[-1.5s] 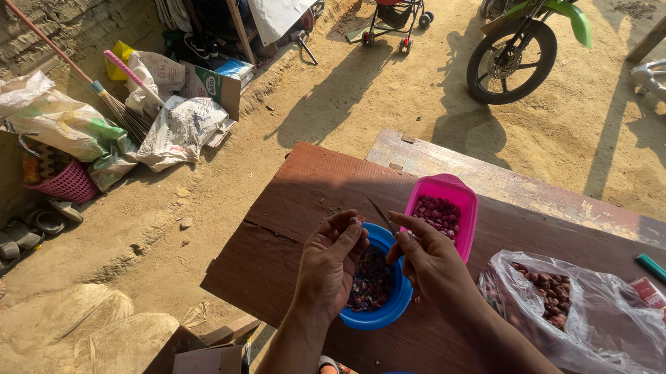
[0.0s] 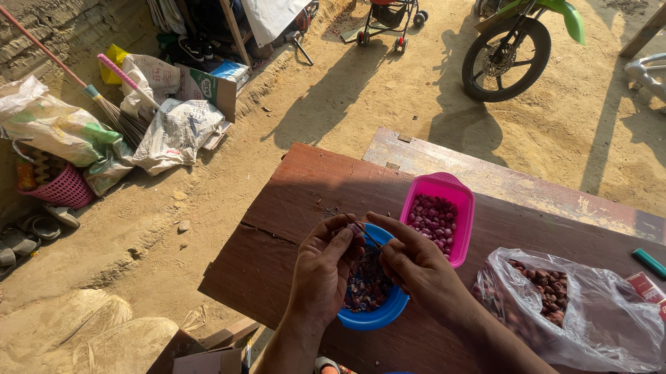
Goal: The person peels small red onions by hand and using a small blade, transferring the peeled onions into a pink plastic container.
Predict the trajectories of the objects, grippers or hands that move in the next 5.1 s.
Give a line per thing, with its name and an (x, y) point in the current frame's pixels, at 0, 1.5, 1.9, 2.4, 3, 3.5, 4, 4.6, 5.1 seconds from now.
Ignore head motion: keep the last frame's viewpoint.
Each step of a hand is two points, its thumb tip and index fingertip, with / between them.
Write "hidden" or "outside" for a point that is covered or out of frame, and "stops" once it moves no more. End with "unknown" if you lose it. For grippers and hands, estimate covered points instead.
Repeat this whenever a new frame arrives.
small paring knife: (375, 242) (370, 238) (370, 236) (373, 233) (378, 240) (384, 228) (376, 244) (373, 239) (379, 244)
right hand: (386, 249)/(372, 217) (385, 249)/(365, 221) (386, 249)/(366, 220) (387, 247)/(368, 222) (385, 249)/(365, 224) (395, 239)/(377, 221) (390, 252)/(375, 224) (389, 251)/(369, 231) (386, 254)/(366, 233)

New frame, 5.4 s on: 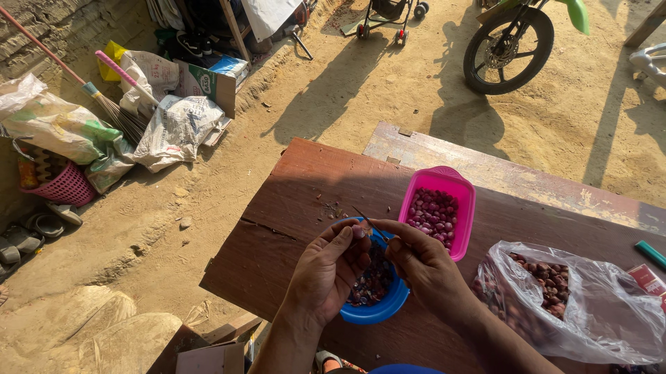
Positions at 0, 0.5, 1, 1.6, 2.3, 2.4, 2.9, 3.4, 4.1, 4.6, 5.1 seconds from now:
small paring knife: (379, 232) (378, 241) (382, 232) (374, 241) (373, 242) (375, 243) (375, 245) (375, 242) (374, 241) stops
left hand: (346, 228)/(357, 224) (344, 228)/(354, 221) (358, 234)/(362, 224) (356, 236)/(357, 225) (357, 238)/(359, 225) (357, 237)/(358, 225) (359, 239)/(360, 227) (357, 240)/(360, 224) (360, 241)/(362, 224) stops

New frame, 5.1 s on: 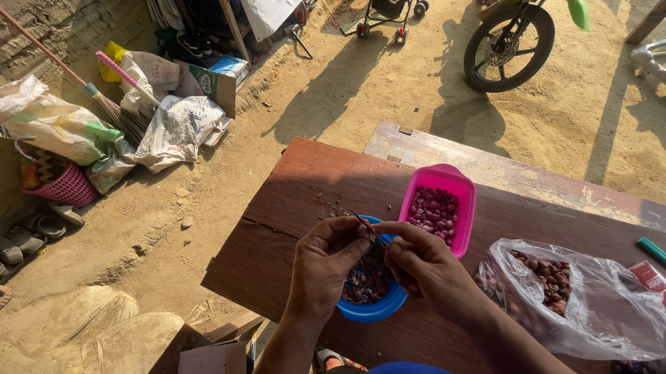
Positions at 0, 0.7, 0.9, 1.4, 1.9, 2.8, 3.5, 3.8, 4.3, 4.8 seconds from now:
small paring knife: (378, 236) (374, 240) (377, 235) (377, 236) (377, 236) (378, 235) (372, 235) (371, 236) (388, 226) (378, 239)
left hand: (363, 239)/(363, 223) (365, 238)/(366, 224) (361, 237)/(361, 222) (360, 236)/(360, 222) (361, 236)/(361, 223) (359, 234)/(364, 225) (354, 236)/(357, 223) stops
right hand: (392, 245)/(370, 229) (390, 249)/(370, 230) (391, 244)/(369, 230) (392, 244)/(369, 227) (392, 245)/(370, 228) (393, 243)/(370, 230) (391, 247)/(369, 232) (390, 246)/(368, 233) (402, 236)/(384, 219) (392, 247)/(374, 223)

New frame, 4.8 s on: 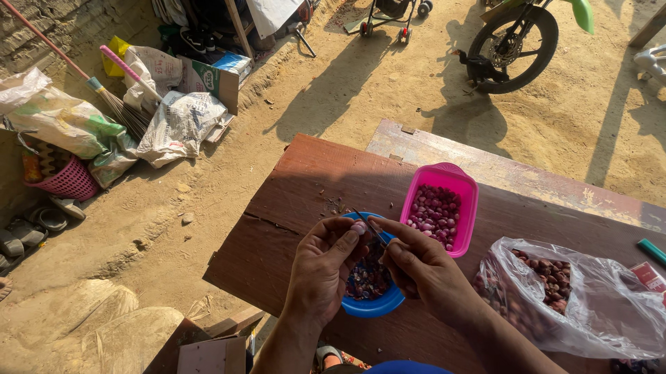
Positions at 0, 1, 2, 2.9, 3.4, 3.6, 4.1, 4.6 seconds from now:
small paring knife: (380, 238) (376, 236) (381, 238) (396, 232) (401, 234) (398, 233) (419, 241) (441, 236)
small red onion: (358, 228) (346, 233) (330, 241) (332, 245) (334, 246) (334, 246) (345, 262) hidden
left hand: (354, 232)/(355, 223) (343, 236)/(344, 217) (330, 241)/(335, 228) (332, 246)/(337, 233) (333, 248)/(339, 234) (333, 248)/(337, 233) (346, 258)/(348, 249) (386, 244)/(366, 224)
right hand: (394, 246)/(376, 221) (392, 245)/(380, 219) (388, 250)/(381, 229) (380, 249)/(381, 250) (382, 254)/(402, 279) (380, 262)/(383, 252) (407, 238)/(388, 250) (427, 248)/(426, 245)

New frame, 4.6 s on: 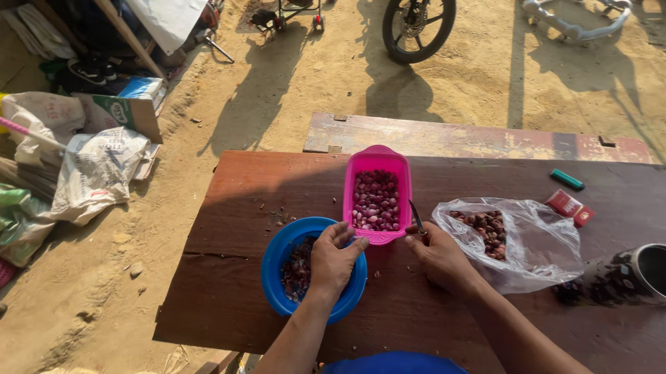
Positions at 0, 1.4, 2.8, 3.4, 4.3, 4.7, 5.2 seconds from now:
small paring knife: (419, 224) (377, 226) (386, 197) (396, 169) (354, 179) (357, 185) (352, 187)
small red onion: hidden hidden (362, 212) (367, 190) (353, 180) (355, 185) (346, 187)
left hand: (366, 239)/(345, 221) (340, 222)/(332, 215) (347, 205)/(360, 204) (359, 189)/(361, 183) (339, 181)/(346, 169) (345, 183)/(350, 170) (338, 186)/(341, 178)
right hand: (407, 237)/(406, 235) (385, 242)/(370, 230) (371, 217)/(367, 210) (407, 182)/(395, 175) (372, 191)/(361, 171) (374, 196)/(354, 174) (375, 201)/(352, 176)

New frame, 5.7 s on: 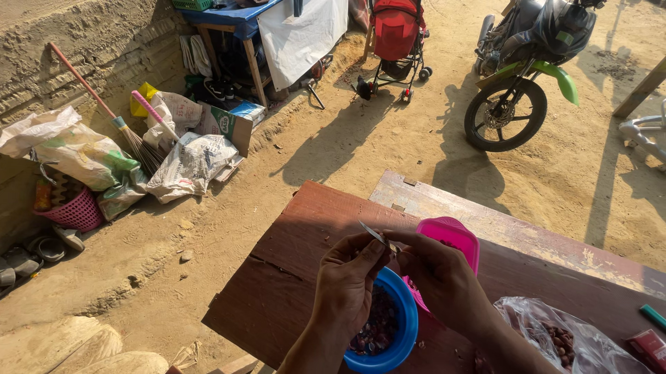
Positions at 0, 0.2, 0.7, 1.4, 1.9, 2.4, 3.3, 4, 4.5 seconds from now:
small paring knife: (383, 240) (383, 241) (385, 246) (377, 246) (387, 246) (373, 258) (375, 250) (380, 255) (393, 260)
small red onion: (383, 244) (384, 248) (388, 255) (372, 246) (356, 247) (365, 254) (371, 257) (366, 256) (361, 256)
left hand: (376, 243)/(379, 236) (377, 246)/(379, 237) (380, 252)/(383, 241) (372, 252)/(373, 240) (348, 247)/(352, 237) (354, 253)/(359, 242) (367, 254)/(371, 247) (357, 254)/(368, 247) (351, 249)/(362, 247)
right hand: (403, 259)/(384, 234) (400, 262)/(385, 238) (396, 266)/(388, 242) (382, 251)/(373, 244) (399, 260)/(389, 245) (384, 275)/(374, 247) (390, 260)/(371, 251) (395, 264)/(374, 257) (406, 270)/(396, 262)

